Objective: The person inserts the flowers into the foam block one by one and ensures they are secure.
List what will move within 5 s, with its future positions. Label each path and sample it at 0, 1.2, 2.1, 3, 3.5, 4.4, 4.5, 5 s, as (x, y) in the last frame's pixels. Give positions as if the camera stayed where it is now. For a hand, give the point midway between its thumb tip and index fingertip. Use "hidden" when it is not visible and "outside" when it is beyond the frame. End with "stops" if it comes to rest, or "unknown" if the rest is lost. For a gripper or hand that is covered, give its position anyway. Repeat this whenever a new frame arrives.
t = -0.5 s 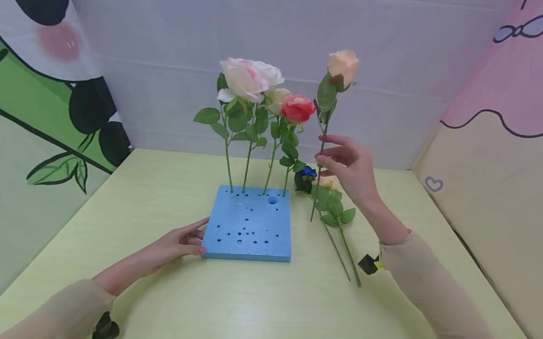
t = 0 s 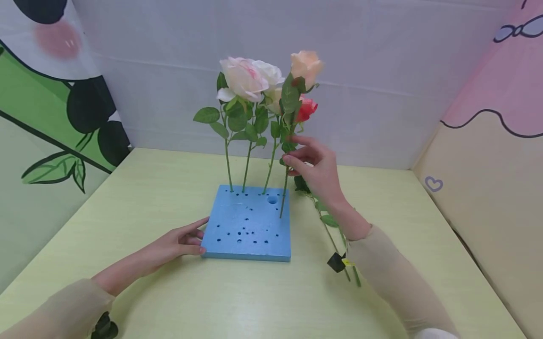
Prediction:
small peach rose with dark stem: (291, 125) (235, 147) (214, 152) (213, 158) stops
right hand: (278, 149) (223, 171) (204, 174) (203, 185) (202, 186) (200, 188) (200, 189) (205, 191)

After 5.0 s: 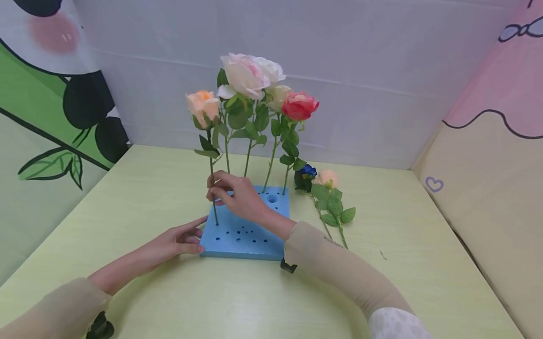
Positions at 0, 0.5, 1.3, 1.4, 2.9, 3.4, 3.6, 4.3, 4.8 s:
small peach rose with dark stem: (210, 156) (207, 158) (215, 152) (218, 148) (219, 167) stops
right hand: (204, 190) (201, 192) (203, 185) (205, 183) (213, 206) (212, 206) (212, 206) (210, 202) (228, 198)

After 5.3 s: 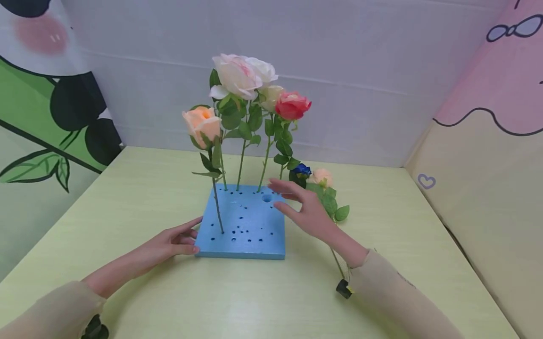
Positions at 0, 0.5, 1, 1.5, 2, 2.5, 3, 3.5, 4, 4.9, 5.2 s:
large peach rose with green stem: (330, 207) (330, 207) (330, 207) (330, 207) (330, 207) (331, 215) (334, 215) (336, 212) (343, 189) (343, 149) (318, 150)
right hand: (265, 192) (308, 194) (324, 210) (329, 222) (329, 229) (327, 233) (331, 234) (335, 232) (336, 213) (319, 191) (297, 193)

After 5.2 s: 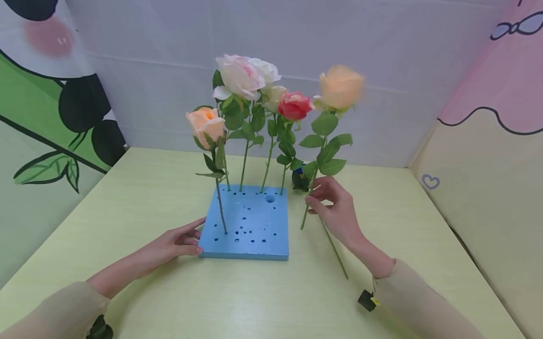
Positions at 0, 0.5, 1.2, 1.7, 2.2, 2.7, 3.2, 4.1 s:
large peach rose with green stem: (322, 150) (283, 152) (259, 157) (252, 159) (253, 160) (255, 160) (250, 165) (249, 167)
right hand: (300, 193) (266, 195) (244, 195) (238, 199) (238, 200) (239, 200) (239, 204) (237, 209)

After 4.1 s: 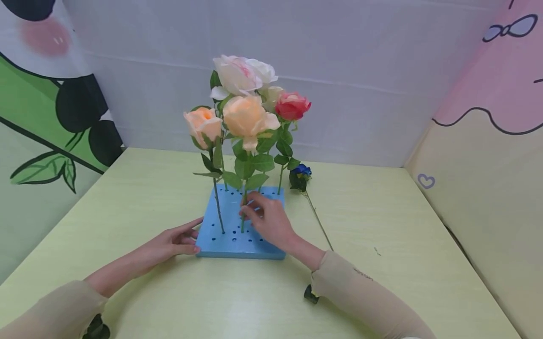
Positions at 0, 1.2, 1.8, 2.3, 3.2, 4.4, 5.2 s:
blue rose: (315, 212) (315, 212) (315, 212) (315, 212) (315, 212) (319, 194) (333, 145)
right hand: (235, 208) (243, 200) (277, 196) (295, 206) (306, 213) (311, 196) (322, 167)

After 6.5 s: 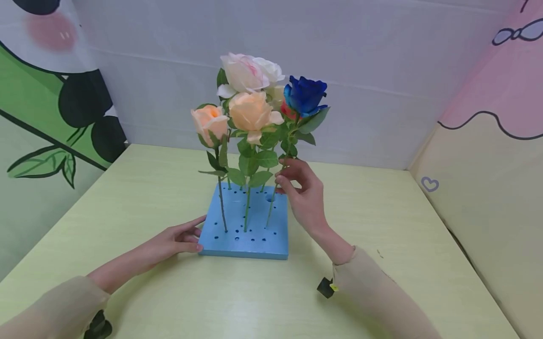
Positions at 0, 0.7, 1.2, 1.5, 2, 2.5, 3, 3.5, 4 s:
blue rose: (286, 154) (280, 157) (278, 159) (277, 159) (276, 165) stops
right hand: (270, 170) (267, 173) (265, 176) (262, 179) (262, 184) stops

